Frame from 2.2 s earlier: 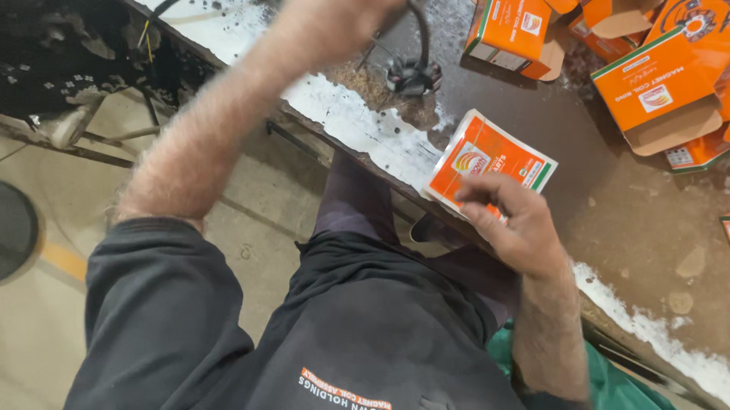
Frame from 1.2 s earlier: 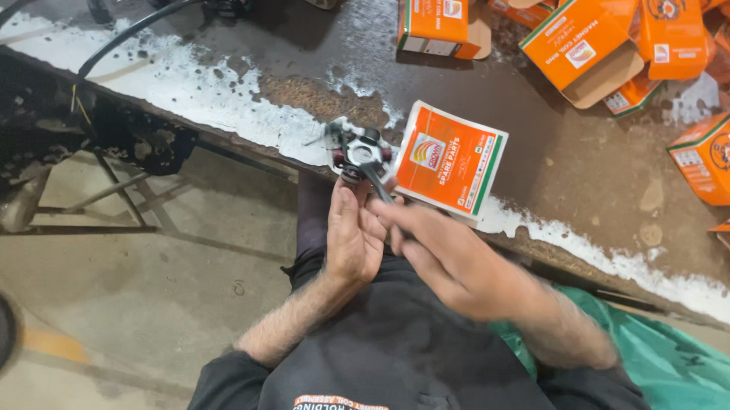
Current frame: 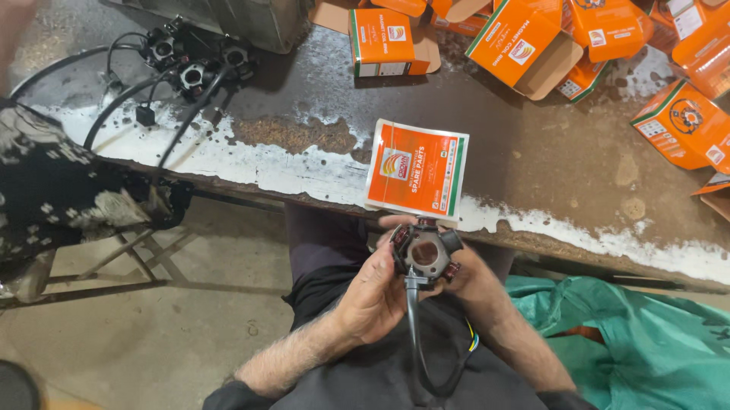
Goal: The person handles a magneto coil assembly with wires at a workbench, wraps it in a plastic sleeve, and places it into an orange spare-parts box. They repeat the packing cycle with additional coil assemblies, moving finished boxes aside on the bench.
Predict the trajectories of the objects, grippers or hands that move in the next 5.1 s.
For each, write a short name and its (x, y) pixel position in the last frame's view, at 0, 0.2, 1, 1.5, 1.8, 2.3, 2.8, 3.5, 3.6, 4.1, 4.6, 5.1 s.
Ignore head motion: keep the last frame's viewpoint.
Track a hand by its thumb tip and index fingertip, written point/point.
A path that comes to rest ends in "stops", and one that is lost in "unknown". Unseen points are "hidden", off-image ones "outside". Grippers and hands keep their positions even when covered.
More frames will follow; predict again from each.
black magneto coil with cable: (424, 253) (436, 265) (419, 195) (414, 197) (386, 165) (418, 237) (395, 191) (432, 218) (423, 213) (441, 181) (440, 191) (501, 173)
left hand: (381, 258)/(421, 234) (395, 259)/(437, 242) (394, 215)/(413, 184) (387, 217)/(404, 175) (361, 173)/(370, 149) (389, 195)/(412, 202) (356, 183)/(388, 173) (434, 235)/(427, 170) (437, 226)/(421, 154) (429, 169)/(396, 119) (429, 170)/(413, 124) (461, 217)/(458, 166)
right hand: (424, 269)/(401, 228) (441, 212)/(439, 192) (432, 218)/(443, 223) (413, 217)/(417, 210) (403, 312)/(408, 227) (451, 184)/(453, 177) (402, 222)/(413, 191) (459, 205)/(460, 161) (465, 197)/(450, 150) (444, 205)/(484, 153) (463, 209)/(487, 150) (524, 158)/(526, 146)

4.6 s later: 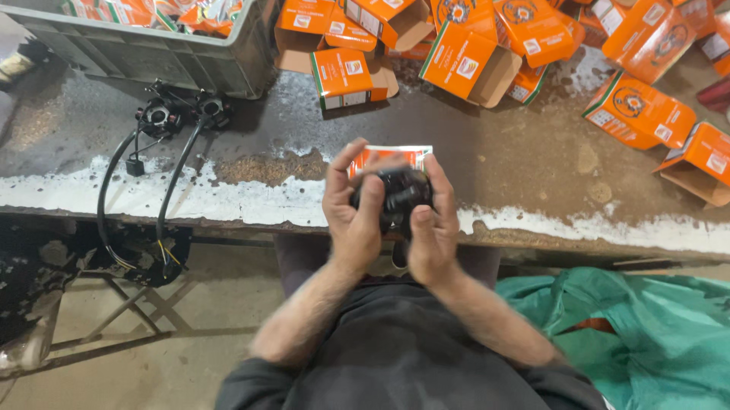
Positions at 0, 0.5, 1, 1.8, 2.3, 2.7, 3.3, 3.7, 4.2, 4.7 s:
black magneto coil with cable: (395, 199) (464, 180) (458, 186) (461, 188) (465, 187) (436, 178) (424, 187) (414, 183) (412, 175) (469, 190)
orange spare-parts plastic pouch: (390, 159) (390, 159) (396, 182) (363, 164) (382, 178) (381, 181) (388, 177) (391, 188) (399, 173) (444, 172)
left hand: (379, 181)/(362, 144) (431, 225)/(419, 178) (428, 235)/(418, 196) (357, 173)/(361, 182) (407, 194)/(405, 187) (414, 183)/(403, 192) (415, 187)/(405, 190) (405, 159)/(402, 158) (391, 158)/(389, 163) (408, 252)/(408, 232)
right hand: (415, 212)/(431, 158) (482, 164)/(482, 153) (473, 174)/(475, 162) (476, 178)/(477, 167) (481, 174)/(483, 161) (445, 169)/(449, 146) (421, 171)/(438, 128) (404, 178)/(434, 125) (398, 190)/(422, 147) (451, 207)/(469, 168)

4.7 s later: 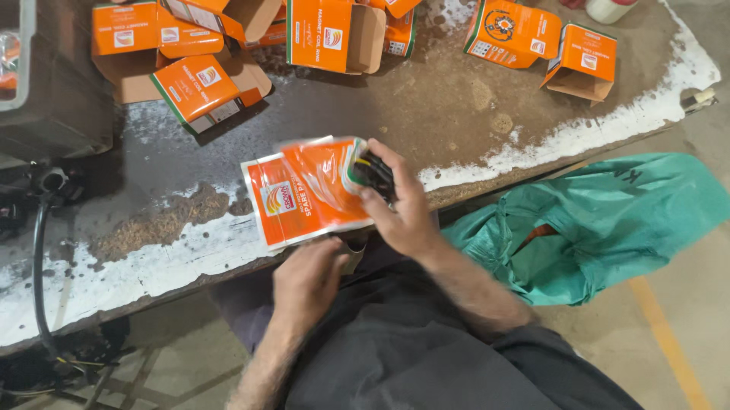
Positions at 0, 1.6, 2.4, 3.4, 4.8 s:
black magneto coil with cable: (55, 183) hidden (188, 214) (195, 233) (213, 237)
right hand: (361, 197)/(363, 152) (407, 174)/(411, 159) (245, 208)/(216, 191) (204, 235)/(188, 218) (264, 268)/(244, 233)

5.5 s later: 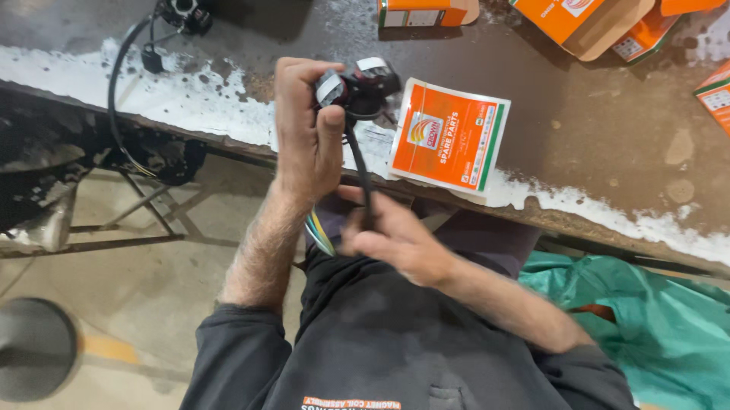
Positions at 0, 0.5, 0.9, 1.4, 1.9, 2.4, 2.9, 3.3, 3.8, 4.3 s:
black magneto coil with cable: (359, 91) (393, 197) (413, 157) (447, 208) (447, 172) (424, 162) (430, 144) (433, 133) (530, 153) (532, 150)
orange spare-parts plastic pouch: (449, 137) (449, 137) (449, 137) (449, 137) (449, 137) (449, 137) (449, 137) (449, 137) (449, 137) (432, 122)
left hand: (338, 111)/(333, 79) (360, 157)/(390, 157) (395, 162)/(383, 122) (440, 197)/(454, 136) (460, 169)/(413, 77) (432, 140)/(410, 69) (439, 130)/(424, 91) (432, 151)/(420, 120) (480, 193)/(490, 166) (403, 126)/(413, 129)
right hand: (356, 240)/(340, 187) (426, 142)/(430, 133) (424, 182)/(433, 142) (443, 211)/(445, 183) (489, 150)/(481, 88) (416, 186)/(463, 123) unknown

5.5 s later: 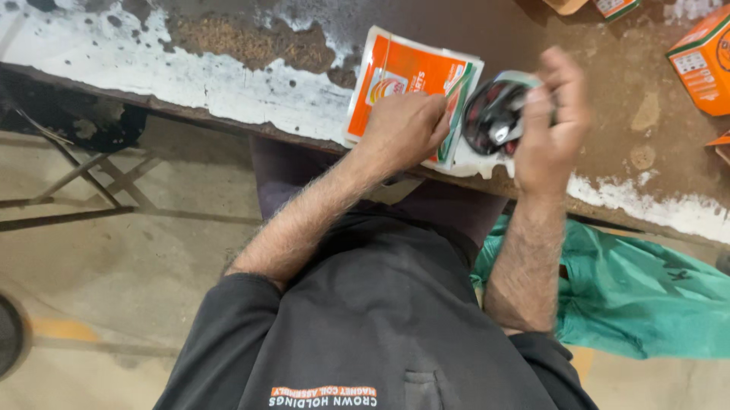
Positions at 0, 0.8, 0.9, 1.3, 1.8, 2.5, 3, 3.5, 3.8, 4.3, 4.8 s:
black magneto coil with cable: (502, 115) (478, 112) (471, 115) (467, 105) (480, 85) (473, 144) (452, 81) hidden hidden hidden hidden
black magneto coil with cable: outside outside outside outside outside outside outside outside outside (198, 5) (247, 27)
orange spare-parts plastic pouch: (413, 91) (417, 87) (427, 115) (419, 113) (423, 84) (445, 158) (433, 84) hidden hidden hidden hidden
left hand: (450, 114)/(430, 122) (460, 102)/(446, 101) (454, 65)/(449, 60) (474, 62)/(471, 61) (438, 133)/(440, 111) (432, 117)/(435, 114) (408, 12)/(408, 16) outside outside (225, 48)/(221, 26) (271, 100)/(269, 78)
right hand: (530, 91)/(539, 60) (479, 89)/(514, 42) (475, 90)/(517, 40) (464, 97)/(527, 6) (454, 94)/(486, 47) (467, 173)/(487, 139) (515, 137)/(531, 101) (502, 147)/(515, 134) (503, 145)/(515, 134) (418, 122)/(419, 83) (288, 91)/(291, 60)

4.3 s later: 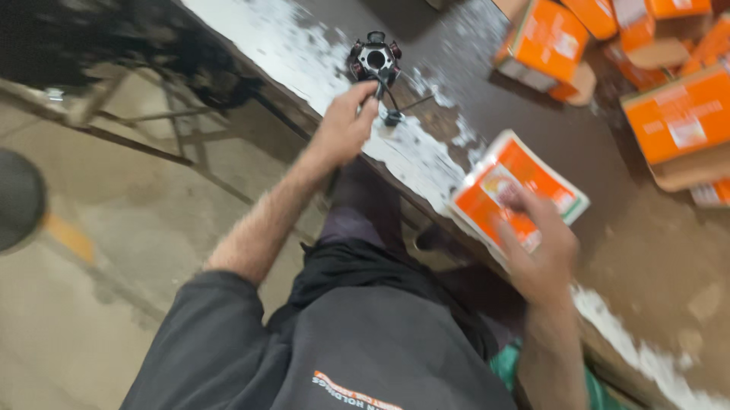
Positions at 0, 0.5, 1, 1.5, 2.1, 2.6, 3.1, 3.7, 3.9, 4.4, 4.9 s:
black magneto coil with cable: (375, 60) (402, 91) (409, 155) (439, 229) (445, 203) (446, 165) (450, 211) (477, 217) (478, 249) (477, 254) (522, 222)
left hand: (376, 97)/(380, 80) (387, 148)/(392, 130) (388, 160)/(401, 152) (406, 205)/(442, 195) (417, 207)/(437, 182) (407, 172)/(428, 139) (436, 195)/(447, 187) (454, 195)/(455, 182) (473, 264)/(510, 205) (480, 265)/(500, 187) (510, 211)/(486, 129)
right hand: (504, 224)/(520, 195) (407, 149)/(422, 128) (421, 182)/(433, 150) (517, 234)/(563, 226) (448, 227)/(459, 228) (443, 252)/(450, 195) (519, 239)/(524, 241) (474, 243)/(501, 211) (479, 261)/(490, 245) (513, 244)/(527, 186) (509, 255)/(574, 212)

